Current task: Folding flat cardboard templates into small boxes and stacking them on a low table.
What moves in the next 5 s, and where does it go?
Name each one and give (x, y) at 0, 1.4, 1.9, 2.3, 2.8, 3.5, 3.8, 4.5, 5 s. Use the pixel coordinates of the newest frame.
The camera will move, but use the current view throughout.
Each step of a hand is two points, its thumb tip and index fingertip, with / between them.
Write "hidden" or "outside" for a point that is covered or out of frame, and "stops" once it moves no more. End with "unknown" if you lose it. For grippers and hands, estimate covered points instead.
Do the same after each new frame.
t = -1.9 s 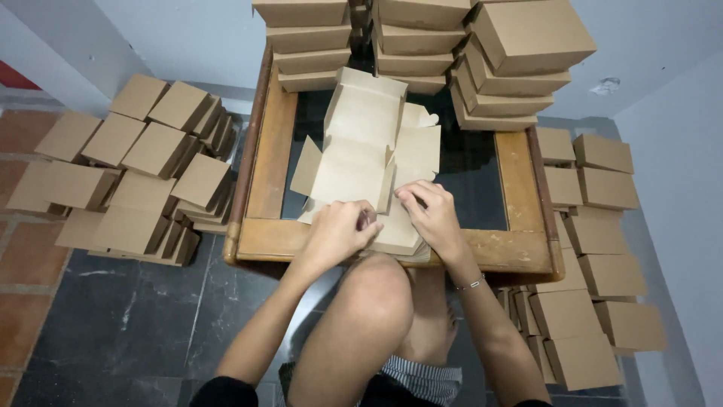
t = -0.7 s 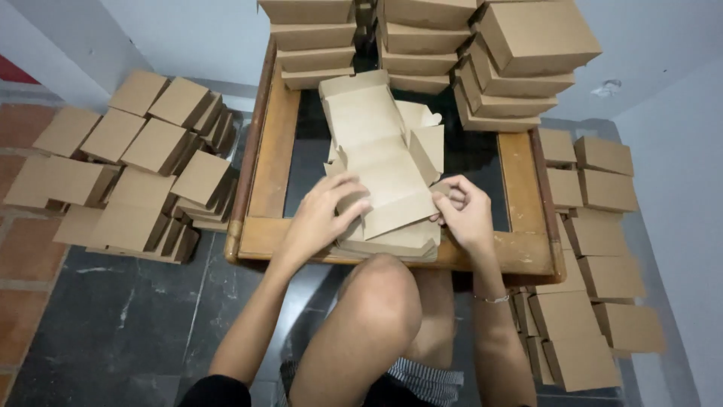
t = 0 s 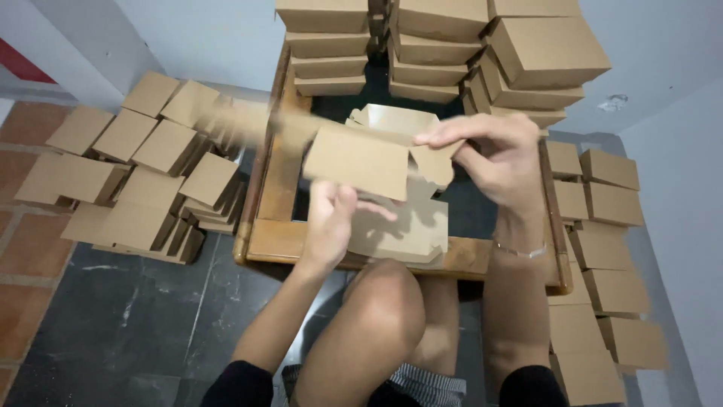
brown cardboard box template: (333, 147) (348, 112) (350, 109) (352, 110) (347, 105) (357, 103) (357, 106) (356, 117) (357, 112)
left hand: (345, 179)/(374, 175) (384, 134)/(389, 139) (386, 138)/(386, 139) (387, 137)/(390, 134) (390, 139)/(395, 131) (390, 137)/(392, 135) (390, 141)/(392, 130) (385, 141)/(391, 154) (381, 138)/(390, 144)
right hand: (431, 146)/(433, 139) (407, 133)/(416, 109) (406, 135)/(415, 115) (402, 137)/(410, 117) (403, 138)/(412, 126) (408, 134)/(421, 136) (407, 134)/(420, 134) (421, 129)/(408, 148) (389, 148)/(398, 145)

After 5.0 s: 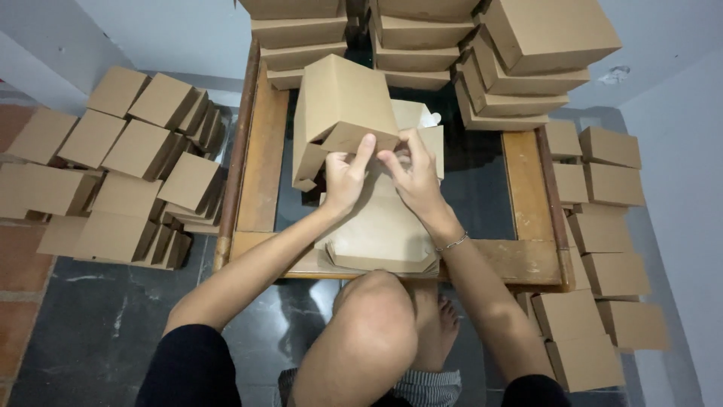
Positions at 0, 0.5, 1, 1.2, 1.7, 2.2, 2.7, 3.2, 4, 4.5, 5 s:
brown cardboard box template: (342, 111) (339, 112) (341, 111) (341, 125) (337, 125) (337, 118) (343, 107) (336, 125) (335, 131) (387, 176) (381, 202)
left hand: (370, 138)/(380, 144) (359, 137)/(371, 145) (358, 137)/(374, 140) (373, 155)/(378, 142) (387, 146)/(396, 157) (377, 145)/(383, 142) (363, 124)/(375, 134) (375, 135)/(383, 138) (423, 161)/(397, 146) (383, 159)/(396, 159) (391, 148)/(402, 144)
right hand: (379, 149)/(389, 144) (376, 152)/(388, 161) (367, 163)/(388, 152) (391, 152)/(411, 128) (404, 147)/(408, 121) (390, 144)/(393, 127) (389, 140)/(400, 118) (392, 139)/(400, 130) (424, 130)/(402, 147) (444, 119)/(430, 98) (413, 167)/(402, 116)

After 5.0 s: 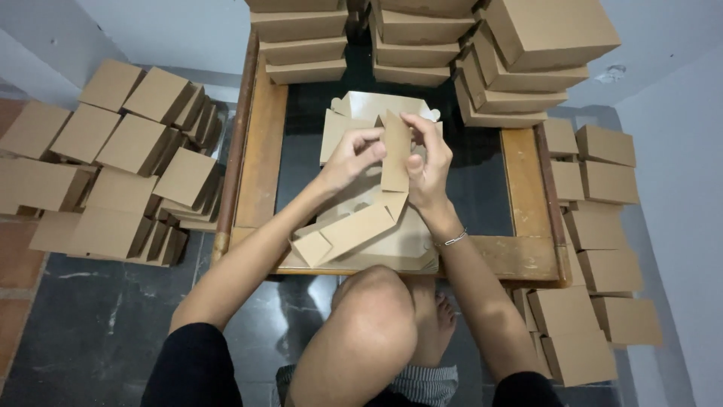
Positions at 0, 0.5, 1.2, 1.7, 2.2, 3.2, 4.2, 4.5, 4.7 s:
brown cardboard box template: (378, 198) (375, 192) (369, 186) stops
left hand: (389, 144)/(400, 140) (382, 137)/(387, 133) (371, 129)/(380, 118) (369, 137)/(381, 105) (368, 138)/(379, 87) (377, 140)/(351, 72) (375, 141)/(356, 81) (380, 132)/(386, 121) (382, 127)/(388, 117)
right hand: (411, 163)/(400, 111) (410, 154)/(399, 109) (392, 148)/(389, 104) (393, 145)/(391, 99) (394, 146)/(390, 101) (391, 143)/(392, 105) (394, 142)/(397, 104) (393, 143)/(389, 105) (392, 144)/(385, 110)

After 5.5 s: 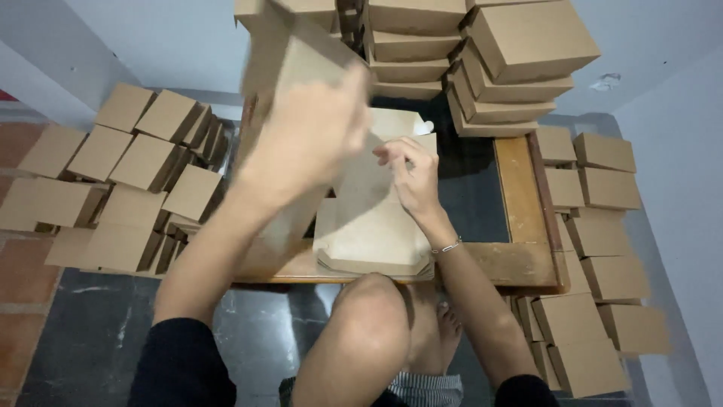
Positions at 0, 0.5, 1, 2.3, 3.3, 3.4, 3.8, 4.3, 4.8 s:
brown cardboard box template: (299, 124) (340, 162) (334, 165) (338, 161) (338, 160) (337, 161) (336, 163) stops
left hand: (354, 105)/(347, 88) (396, 150)/(394, 139) (385, 154)/(394, 133) (376, 145)/(377, 136) (376, 147)/(374, 140) (381, 150)/(375, 132) (387, 155)/(390, 143) (391, 154)/(376, 175) (398, 167)/(395, 163)
right hand: (389, 148)/(377, 154) (399, 127)/(399, 144) (416, 123)/(397, 134) (387, 143)/(392, 143) (384, 143)/(393, 143) (385, 142)/(394, 141) (391, 137)/(392, 125) (388, 141)/(390, 130) (400, 135)/(389, 131)

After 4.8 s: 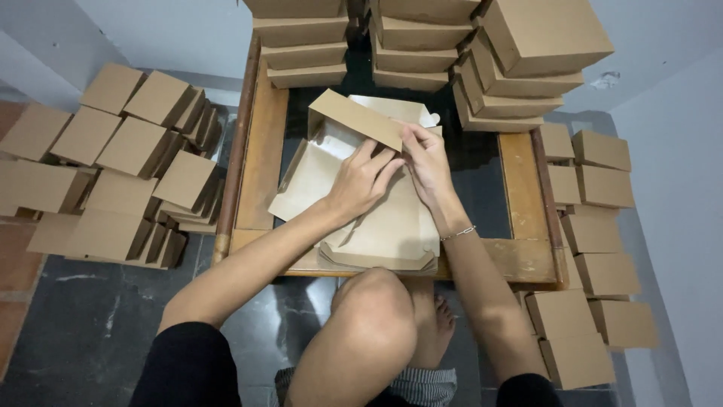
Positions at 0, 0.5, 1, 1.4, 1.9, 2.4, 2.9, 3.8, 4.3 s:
brown cardboard box template: (337, 161) (332, 162) (333, 163) (332, 162) (331, 160) (332, 155) (367, 103) (357, 91) (373, 115)
left hand: (401, 160)/(398, 156) (394, 159)/(390, 162) (396, 160)/(388, 168) (397, 164)/(382, 173) (396, 163)/(381, 173) (387, 142)/(384, 156) (373, 88)/(373, 72) (374, 110)/(370, 123) (373, 106)/(371, 97)
right hand: (403, 127)/(391, 122) (394, 130)/(387, 133) (391, 128)/(388, 139) (392, 131)/(391, 144) (381, 142)/(390, 136) (390, 133)/(388, 139) (402, 126)/(404, 106) (394, 122)/(400, 94) (421, 132)/(426, 107)

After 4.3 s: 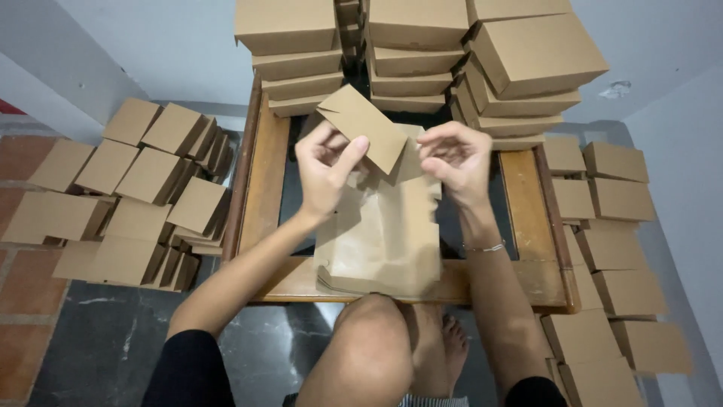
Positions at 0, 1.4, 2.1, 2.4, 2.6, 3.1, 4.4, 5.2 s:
brown cardboard box template: (367, 147) (339, 153) (342, 138) (340, 144) (338, 144) (339, 139) (336, 146) (334, 149)
left hand: (366, 138)/(364, 130) (363, 139)/(368, 148) (368, 148)/(369, 132) (364, 151)/(361, 135) (361, 145)/(364, 140) (363, 146)/(369, 144) (367, 150)/(367, 138) (372, 162)/(362, 146)
right hand: (416, 160)/(421, 135) (378, 147)/(384, 131) (373, 151)/(388, 127) (376, 151)/(383, 129) (374, 151)/(381, 133) (380, 148)/(390, 143) (379, 152)/(389, 150) (376, 156)/(387, 158)

